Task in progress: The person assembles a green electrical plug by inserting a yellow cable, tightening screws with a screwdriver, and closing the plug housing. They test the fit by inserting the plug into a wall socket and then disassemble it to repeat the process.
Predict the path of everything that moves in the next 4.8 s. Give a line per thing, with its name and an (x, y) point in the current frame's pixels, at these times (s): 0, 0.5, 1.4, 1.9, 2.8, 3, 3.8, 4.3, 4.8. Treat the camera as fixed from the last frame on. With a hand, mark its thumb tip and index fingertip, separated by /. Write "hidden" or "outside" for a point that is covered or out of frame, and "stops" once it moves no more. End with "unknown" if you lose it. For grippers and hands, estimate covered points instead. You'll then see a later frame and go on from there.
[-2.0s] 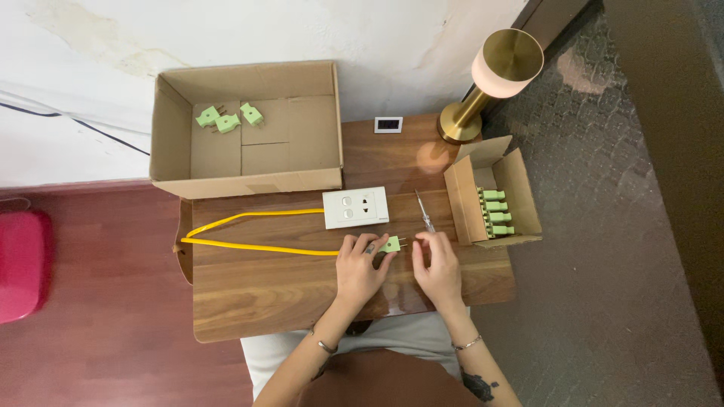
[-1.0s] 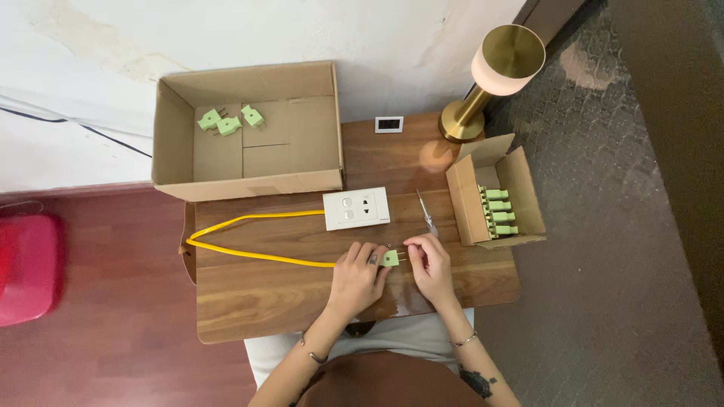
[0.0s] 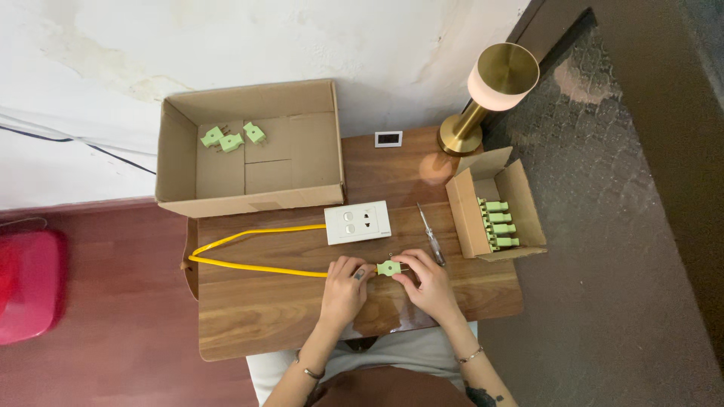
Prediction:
green plug cover half: (389, 268) (390, 269) (398, 249) (397, 251) (397, 244) stops
right hand: (392, 275)/(392, 260) (393, 277)/(394, 260) (405, 255)/(400, 243) (404, 256)/(397, 247) (408, 262)/(402, 259) (409, 265)/(405, 263) (409, 263)/(407, 263) (412, 261)/(411, 258) (405, 270)/(402, 268)

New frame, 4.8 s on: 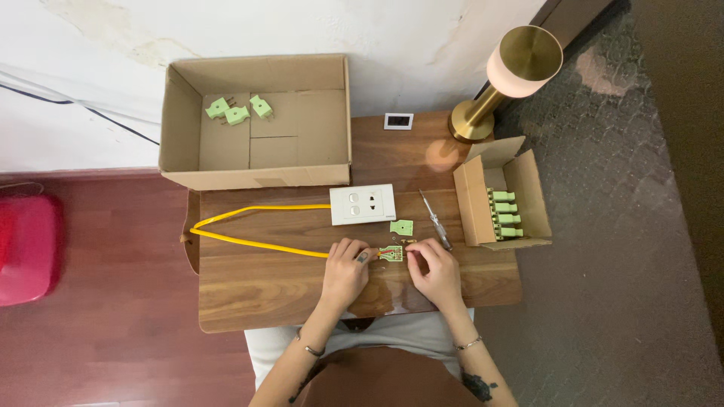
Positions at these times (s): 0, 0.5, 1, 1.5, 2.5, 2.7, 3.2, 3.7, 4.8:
left hand: (376, 254)/(375, 255) (377, 253)/(374, 255) (377, 254)/(375, 254) (377, 255)/(375, 254) (365, 240)/(364, 242) (366, 232)/(367, 232) (359, 232)/(361, 228) (393, 260)/(387, 245) (391, 262)/(389, 247)
right hand: (408, 254)/(405, 251) (405, 260)/(406, 258) (415, 251)/(414, 250) (401, 257)/(403, 248) (396, 261)/(398, 247) (395, 261)/(398, 246) (395, 260)/(398, 246) (402, 254)/(403, 245) (403, 257)/(402, 256)

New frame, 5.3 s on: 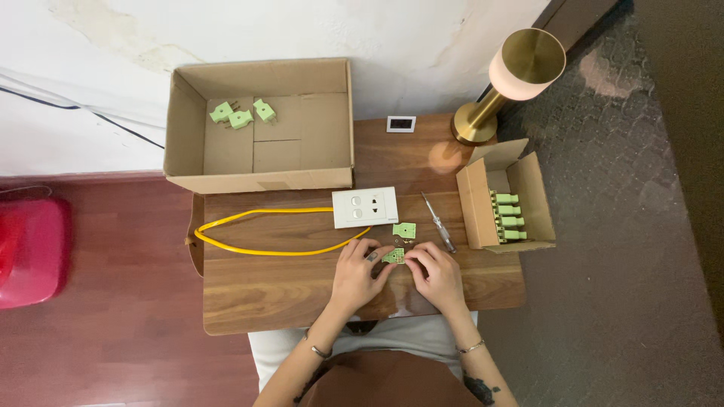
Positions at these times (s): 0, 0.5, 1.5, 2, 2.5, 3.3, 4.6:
green plug cover half: (404, 231) (404, 231) (404, 231) (404, 231) (404, 229) (411, 232) (402, 246)
right hand: (406, 260)/(406, 259) (418, 248)/(416, 244) (415, 250)/(414, 250) (411, 253)/(410, 254) (412, 243)/(408, 233) (419, 237)/(415, 225) (408, 256)/(407, 239)

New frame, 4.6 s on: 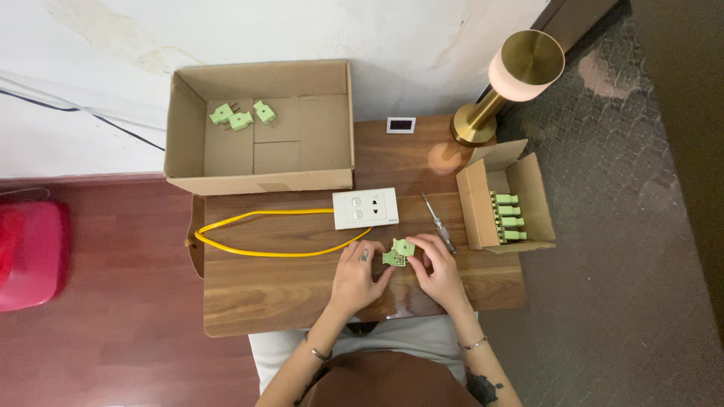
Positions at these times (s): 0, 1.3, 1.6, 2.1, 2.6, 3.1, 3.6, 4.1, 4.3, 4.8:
green plug cover half: (403, 248) (396, 256) (396, 257) (396, 259) (396, 258) (395, 260) (395, 260) (396, 259) (395, 260) (401, 260)
left hand: (392, 269)/(384, 251) (385, 266)/(390, 254) (385, 266)/(390, 254) (392, 265)/(391, 254) (394, 267)/(392, 258) (383, 257)/(393, 251) (382, 252)/(387, 250) (382, 250)/(380, 252) (381, 250)/(380, 248) (394, 267)/(393, 262)
right hand: (409, 257)/(407, 240) (402, 265)/(400, 252) (401, 266)/(399, 250) (401, 268)/(398, 253) (404, 267)/(404, 262) (400, 269)/(405, 267) (400, 268)/(405, 265) (399, 268)/(404, 265) (399, 268)/(402, 264) (400, 268)/(404, 257)

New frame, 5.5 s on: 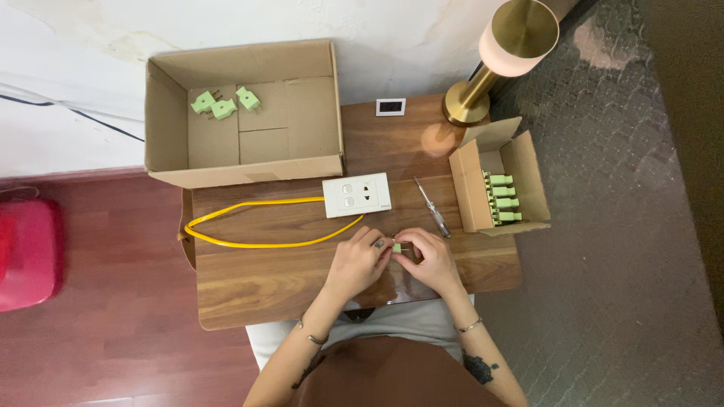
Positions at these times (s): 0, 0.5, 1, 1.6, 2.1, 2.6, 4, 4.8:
green plug base half: (396, 249) (396, 249) (393, 247) (393, 247) (393, 248) (393, 248) (382, 230) (380, 230)
green plug cover half: (396, 248) (396, 247) (393, 246) (393, 246) (393, 247) (393, 247) (383, 230) (381, 230)
left hand: (387, 253)/(387, 250) (386, 257)/(387, 251) (384, 257)/(382, 255) (382, 257)/(385, 252) (381, 257)/(384, 251) (381, 254)/(387, 250) (381, 238)/(381, 233) (381, 239)/(381, 234)
right hand: (394, 255)/(397, 243) (394, 254)/(396, 244) (393, 255)/(396, 243) (392, 254)/(397, 243) (393, 256)/(396, 243) (393, 259)/(398, 235) (394, 236)/(394, 235) (386, 233)/(386, 234)

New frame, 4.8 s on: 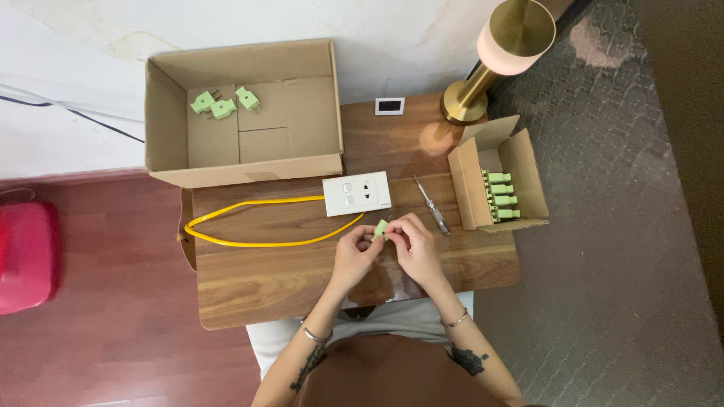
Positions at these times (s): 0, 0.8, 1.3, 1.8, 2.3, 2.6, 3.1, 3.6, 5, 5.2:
clear-handled screwdriver: (431, 203) (431, 203) (431, 203) (431, 203) (432, 206) (433, 219) (418, 249) (414, 252) (411, 247) (411, 246)
right hand: (387, 231)/(387, 232) (386, 232)/(385, 233) (386, 234)/(386, 234) (391, 232)/(390, 230) (433, 223)/(442, 216) (436, 231)/(442, 227) (424, 262)/(421, 253) (423, 264)/(415, 258) (411, 256)/(428, 260) (408, 254)/(416, 241)

